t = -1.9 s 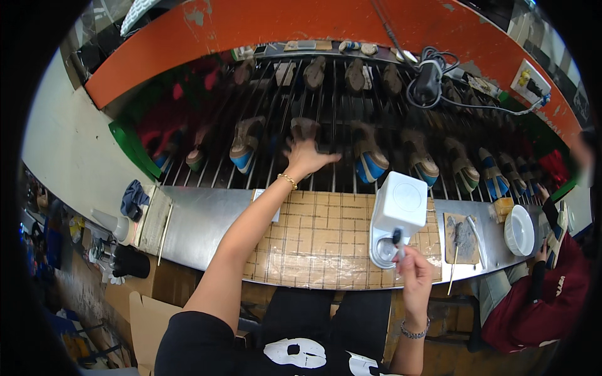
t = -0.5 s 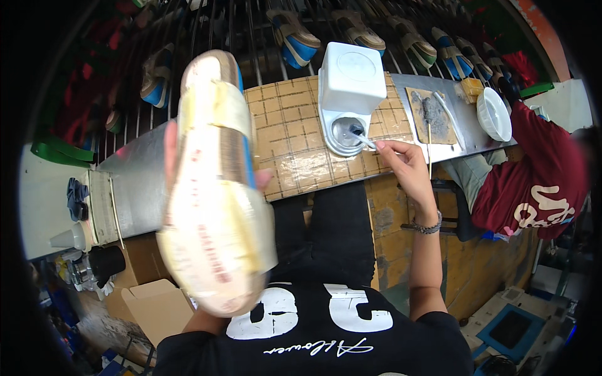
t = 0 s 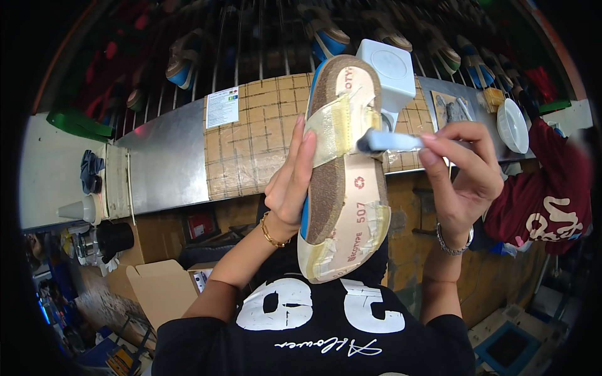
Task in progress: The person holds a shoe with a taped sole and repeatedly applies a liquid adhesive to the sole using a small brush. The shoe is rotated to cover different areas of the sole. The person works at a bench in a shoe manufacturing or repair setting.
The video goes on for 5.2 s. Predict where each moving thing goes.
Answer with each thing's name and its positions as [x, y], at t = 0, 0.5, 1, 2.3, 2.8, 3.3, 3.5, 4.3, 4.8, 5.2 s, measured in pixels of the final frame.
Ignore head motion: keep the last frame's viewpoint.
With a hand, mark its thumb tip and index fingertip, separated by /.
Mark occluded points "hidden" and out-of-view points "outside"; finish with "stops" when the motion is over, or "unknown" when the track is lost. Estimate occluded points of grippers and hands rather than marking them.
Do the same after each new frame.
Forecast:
small white-handled glue brush: [400, 142] [420, 123] [416, 163] [396, 209] [388, 205] [361, 178] [367, 205] [375, 215] [379, 259] [360, 277]
gold-strap cork sandal on blue last, marked 507: [344, 169] [362, 174] [361, 174] [339, 162] [335, 171] [321, 151] [325, 156] [328, 171] [330, 171] [327, 164]
left hand: [325, 164]/[299, 130] [328, 170]/[329, 139] [323, 174]/[313, 127] [302, 149]/[267, 101] [323, 134]/[272, 91] [325, 129]/[264, 83] [325, 132]/[267, 81] [317, 137]/[280, 76] [323, 145]/[280, 79] [310, 136]/[275, 78]
right hand: [417, 151]/[424, 134] [443, 133]/[453, 115] [439, 164]/[441, 144] [418, 208]/[421, 190] [410, 191]/[412, 171] [388, 190]/[391, 168] [388, 202]/[391, 188] [396, 212]/[399, 190] [389, 255]/[392, 233] [385, 264]/[368, 261]

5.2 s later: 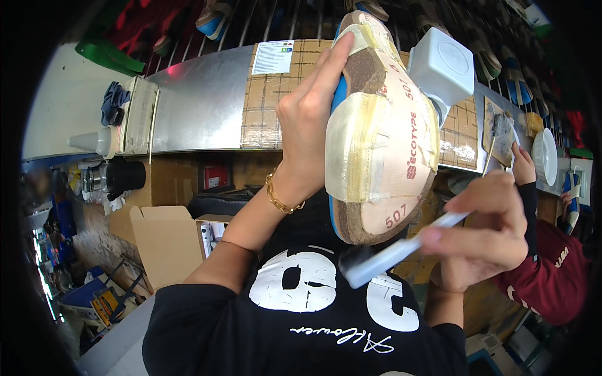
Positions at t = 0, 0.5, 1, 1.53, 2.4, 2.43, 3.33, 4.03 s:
small white-handled glue brush: [400, 250] [407, 207] [417, 205] [467, 132] [475, 114] [474, 115] [462, 146] [445, 181]
gold-strap cork sandal on blue last, marked 507: [381, 130] [364, 127] [352, 137] [316, 80] [370, 136] [378, 136] [421, 146] [416, 151]
left hand: [368, 98]/[349, 32] [364, 98]/[348, 46] [358, 101]/[348, 54] [304, 109]/[304, 70] [325, 81]/[370, 94] [333, 82]/[378, 96] [385, 146]/[417, 141] [377, 102]/[427, 113]
right hand: [424, 242]/[418, 232] [431, 218]/[429, 200] [434, 202]/[439, 188] [473, 148]/[472, 135] [489, 128]/[499, 116] [485, 130]/[496, 117] [480, 152]/[494, 137] [466, 182]/[477, 164]

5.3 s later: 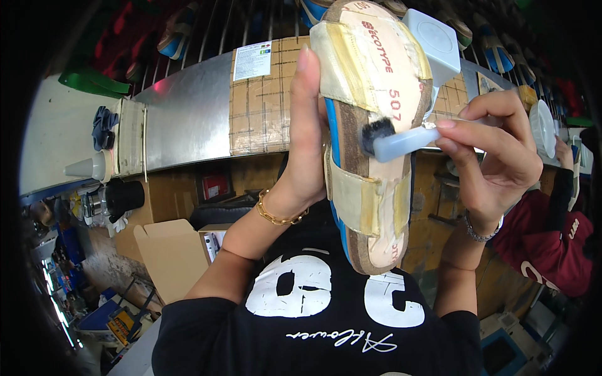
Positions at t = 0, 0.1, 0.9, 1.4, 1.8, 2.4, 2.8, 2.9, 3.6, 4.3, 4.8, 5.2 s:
small white-handled glue brush: [416, 139] [413, 152] [408, 190] [401, 163] [391, 181] [391, 201] [392, 228] [384, 207] [381, 132] [438, 118] [425, 113] [454, 116]
gold-strap cork sandal on blue last, marked 507: [372, 133] [368, 135] [352, 134] [323, 112] [293, 106] [310, 113] [330, 128] [331, 128] [359, 119] [206, 8] [216, 2] [216, 2]
gold-strap cork sandal on blue last, with buckle: [314, 9] [314, 9] [314, 9] [314, 9] [314, 9] [314, 9] [314, 9] [314, 9] [314, 9] [314, 9] [314, 9] outside
left hand: [255, 54]/[388, 48] [255, 49]/[385, 46] [247, 49]/[327, 35] [229, 57]/[301, 32] [193, 66]/[271, 25] [233, 44]/[319, 27] [263, 40]/[349, 32] [277, 40]/[354, 37] [284, 42]/[356, 46] [187, 14]/[220, 9] outside outside
right hand: [438, 142]/[442, 119] [437, 155]/[438, 130] [429, 198]/[429, 167] [428, 156]/[427, 137] [409, 182]/[412, 162] [401, 211]/[404, 186] [402, 204]/[402, 189] [396, 199]/[397, 182] [411, 132]/[411, 113] [446, 128]/[447, 117] [426, 123]/[420, 114] [458, 130]/[459, 117]

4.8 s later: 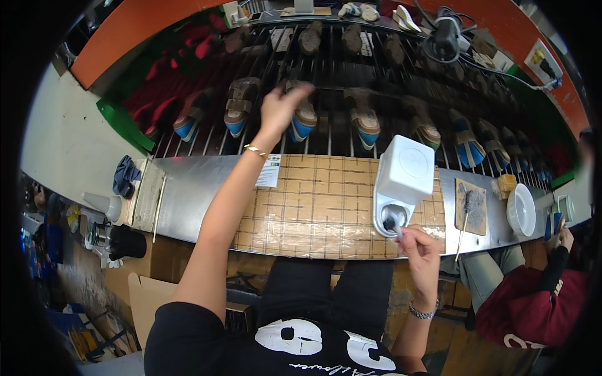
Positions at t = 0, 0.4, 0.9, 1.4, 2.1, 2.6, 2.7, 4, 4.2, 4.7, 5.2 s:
small white-handled glue brush: [398, 229] [425, 227] [408, 211] [398, 217] [438, 210] [415, 214] [421, 213] [412, 262] [407, 283] [399, 245] [400, 261]
gold-strap cork sandal on blue last, with buckle: [301, 113] [280, 102] [238, 189] [255, 198] [344, 256] [365, 260] [368, 260] [365, 261] [365, 260] [355, 248] [354, 252]
left hand: [297, 90]/[285, 87] [258, 90]/[273, 88] [170, 204]/[224, 148] [167, 279]/[197, 164] [339, 244]/[317, 214] [350, 258]/[346, 238] [349, 262]/[348, 244] [343, 277]/[344, 253] [347, 279]/[342, 248] [343, 262]/[315, 208] [340, 248]/[304, 216]
right hand: [398, 238]/[394, 231] [429, 238]/[430, 227] [419, 225]/[419, 216] [416, 227]/[416, 219] [443, 225]/[451, 215] [436, 228]/[441, 215] [444, 229]/[452, 218] [435, 265]/[434, 250] [432, 270]/[430, 258] [421, 257]/[426, 242] [418, 264]/[424, 250]

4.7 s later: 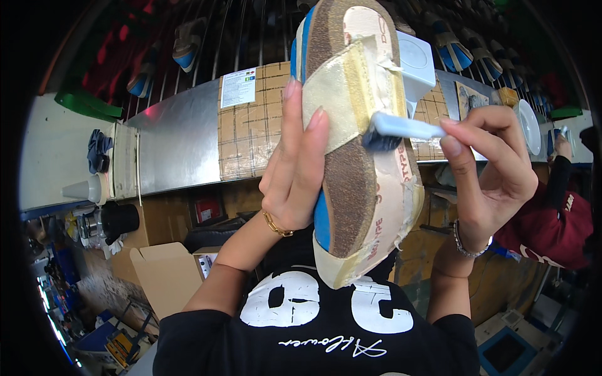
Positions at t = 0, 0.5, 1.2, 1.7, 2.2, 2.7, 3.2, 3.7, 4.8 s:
small white-handled glue brush: [414, 128] [418, 149] [397, 211] [389, 137] [383, 174] [379, 224] [381, 207] [375, 204] [380, 199]
gold-strap cork sandal on blue last, with buckle: [357, 141] [357, 145] [346, 152] [333, 139] [330, 140] [335, 147] [341, 146] [336, 141] [318, 156]
left hand: [345, 159]/[299, 87] [338, 143]/[285, 96] [342, 126]/[281, 75] [335, 107]/[273, 68] [337, 102]/[267, 54] [329, 109]/[279, 60] [333, 113]/[288, 58] [322, 115]/[280, 62] [331, 127]/[310, 77]
right hand: [442, 144]/[447, 121] [439, 155]/[447, 132] [415, 208]/[421, 195] [415, 148]/[418, 128] [405, 175]/[412, 156] [400, 221]/[400, 207] [399, 213]/[404, 192] [394, 215]/[393, 200] [402, 208]/[399, 193]

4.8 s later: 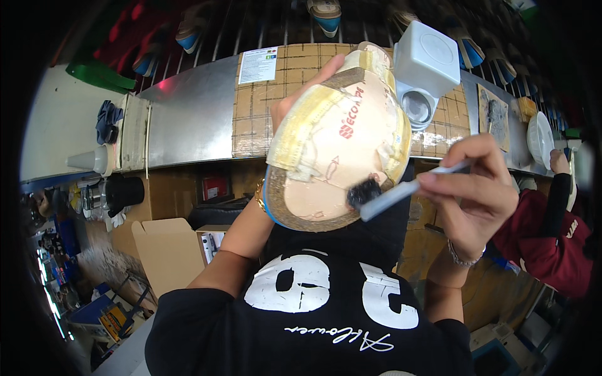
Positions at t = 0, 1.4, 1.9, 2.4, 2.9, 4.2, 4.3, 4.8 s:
small white-handled glue brush: [401, 192] [432, 123] [419, 126] [454, 90] [448, 141] [428, 146] [432, 110] [409, 112]
gold-strap cork sandal on blue last, with buckle: [339, 141] [298, 117] [388, 136] [407, 136] [410, 144] [393, 158] [391, 155] [379, 140]
left hand: [355, 113]/[337, 60] [237, 78]/[327, 63] [342, 102]/[393, 102] [367, 156]/[398, 138] [363, 175]/[406, 141] [338, 78]/[406, 94] [333, 75]/[402, 89] [320, 69]/[391, 74]
right hand: [420, 203]/[422, 187] [444, 126]/[440, 129] [445, 134]/[453, 116] [476, 119]/[489, 102] [465, 146]/[480, 127] [458, 150]/[464, 128] [456, 131]/[462, 110] [436, 128]/[442, 112]

